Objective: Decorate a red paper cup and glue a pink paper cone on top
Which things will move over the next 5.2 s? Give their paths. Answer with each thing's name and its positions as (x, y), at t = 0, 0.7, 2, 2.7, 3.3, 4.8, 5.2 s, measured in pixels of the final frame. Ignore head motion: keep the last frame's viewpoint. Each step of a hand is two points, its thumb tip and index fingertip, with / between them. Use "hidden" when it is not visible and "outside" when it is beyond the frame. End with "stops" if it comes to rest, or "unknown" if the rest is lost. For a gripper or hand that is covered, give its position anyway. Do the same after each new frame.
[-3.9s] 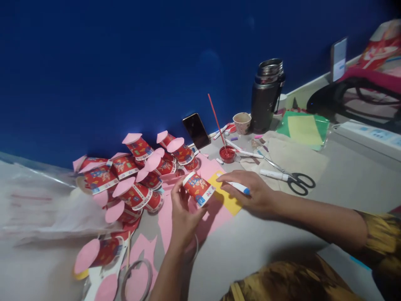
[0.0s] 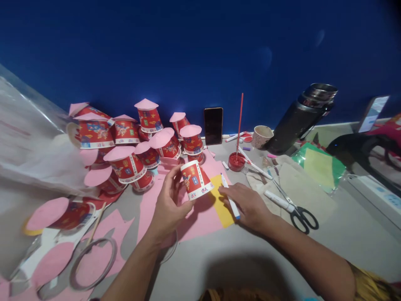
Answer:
red patterned paper cup: (196, 180) (195, 187) (209, 192) (216, 197) (200, 185) (192, 182) (192, 183)
white marker with blue end: (230, 197) (231, 191) (242, 193) (245, 200) (233, 194) (236, 186) (238, 186)
left hand: (198, 196)/(182, 166) (191, 207)/(191, 172) (208, 212)/(197, 175) (213, 215)/(208, 177) (199, 199)/(186, 170) (196, 196)/(178, 168) (194, 198)/(177, 168)
right hand: (229, 200)/(217, 191) (226, 202)/(226, 174) (224, 212)/(230, 170) (223, 209)/(225, 177) (226, 201)/(226, 185) (236, 193)/(236, 184) (230, 197)/(231, 201)

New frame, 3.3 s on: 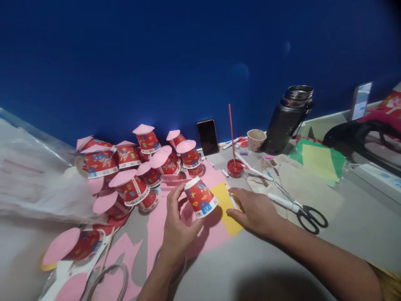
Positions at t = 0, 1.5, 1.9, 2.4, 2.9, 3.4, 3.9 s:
white marker with blue end: (234, 201) (237, 193) stops
left hand: (201, 212)/(186, 185) (198, 209)/(178, 184) (196, 211)/(178, 183) (197, 209)/(179, 184) (192, 203)/(183, 192) (201, 215)/(186, 189) (203, 212)/(187, 186)
right hand: (230, 209)/(229, 193) (240, 200)/(239, 191) (234, 205)/(236, 209) (227, 219)/(232, 224) (221, 243)/(230, 247) (222, 236)/(229, 244) (224, 238)/(231, 246)

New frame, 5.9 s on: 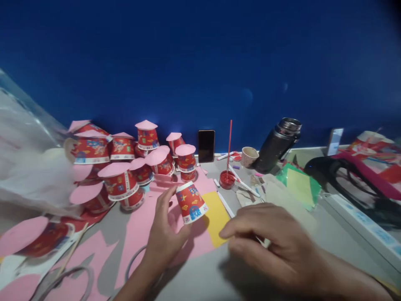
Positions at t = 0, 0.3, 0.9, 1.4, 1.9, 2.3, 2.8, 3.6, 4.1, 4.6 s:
red patterned paper cup: (191, 202) (195, 206) (207, 215) (207, 216) (205, 210) (193, 201) (192, 206) (191, 201) (191, 202) (194, 205)
left hand: (187, 217)/(176, 187) (185, 224)/(185, 189) (197, 232)/(199, 196) (196, 232)/(193, 194) (194, 224)/(196, 194) (189, 217)/(179, 185) (193, 219)/(181, 190) (188, 219)/(178, 186) (189, 220)/(176, 186) (192, 224)/(179, 189)

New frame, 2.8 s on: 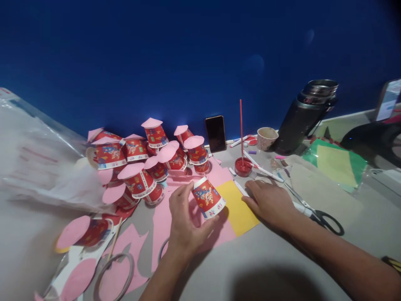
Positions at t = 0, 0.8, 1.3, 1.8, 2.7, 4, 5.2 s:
red patterned paper cup: (208, 198) (206, 193) (207, 194) (210, 198) (228, 208) (225, 204) (216, 197)
left hand: (211, 211)/(194, 184) (206, 211)/(191, 180) (207, 212)/(189, 180) (210, 217)/(193, 182) (225, 224)/(212, 185) (216, 219)/(213, 190) (206, 210)/(202, 184)
right hand: (246, 196)/(250, 192) (247, 197)/(247, 192) (247, 194)/(249, 191) (244, 194)/(244, 193) (232, 229)/(228, 192) (231, 222)/(226, 189) (255, 212)/(254, 207)

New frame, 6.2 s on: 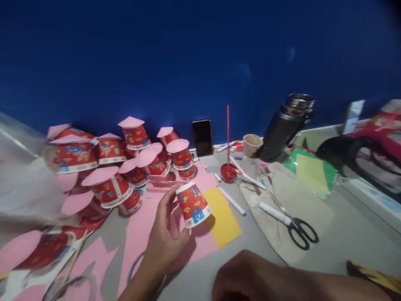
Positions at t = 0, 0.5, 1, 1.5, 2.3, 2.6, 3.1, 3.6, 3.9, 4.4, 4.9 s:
red patterned paper cup: (193, 205) (193, 209) (193, 208) (193, 205) (191, 201) (190, 205) (196, 206) (196, 207) (199, 209) (198, 207) (200, 212)
left hand: (187, 223)/(175, 190) (185, 229)/(177, 192) (187, 227)/(176, 190) (185, 226)/(175, 189) (192, 219)/(174, 191) (188, 221)/(175, 192) (191, 226)/(179, 193) (198, 223)/(182, 195) (191, 226)/(185, 195) (189, 218)/(186, 191) (197, 227)/(184, 195)

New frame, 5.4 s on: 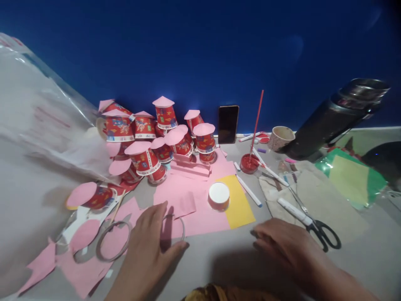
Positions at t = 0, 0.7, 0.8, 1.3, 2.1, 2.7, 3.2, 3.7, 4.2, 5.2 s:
red patterned paper cup: (219, 196) (218, 196) (218, 194) (298, 175) (323, 185) stops
creased pink paper piece: (190, 169) (193, 166) (193, 164) (180, 178) (217, 207) (209, 210) (211, 220) (215, 227) (212, 227) (216, 221)
left hand: (179, 233)/(168, 206) (190, 170)/(197, 164) (193, 169)/(198, 166) (192, 191)/(188, 187) (219, 225)/(229, 219) (209, 234)/(214, 233) (208, 209)/(203, 196) (216, 215)/(208, 197) (210, 206)/(206, 219) (179, 236)/(171, 213)
right hand: (260, 239)/(254, 235) (213, 213)/(217, 173) (212, 210)/(215, 173) (296, 181)/(313, 156) (221, 222)/(215, 205) (224, 197)/(223, 185) (223, 202)/(224, 192) (226, 210)/(223, 195) (220, 210)/(231, 225) (232, 199)/(234, 193)

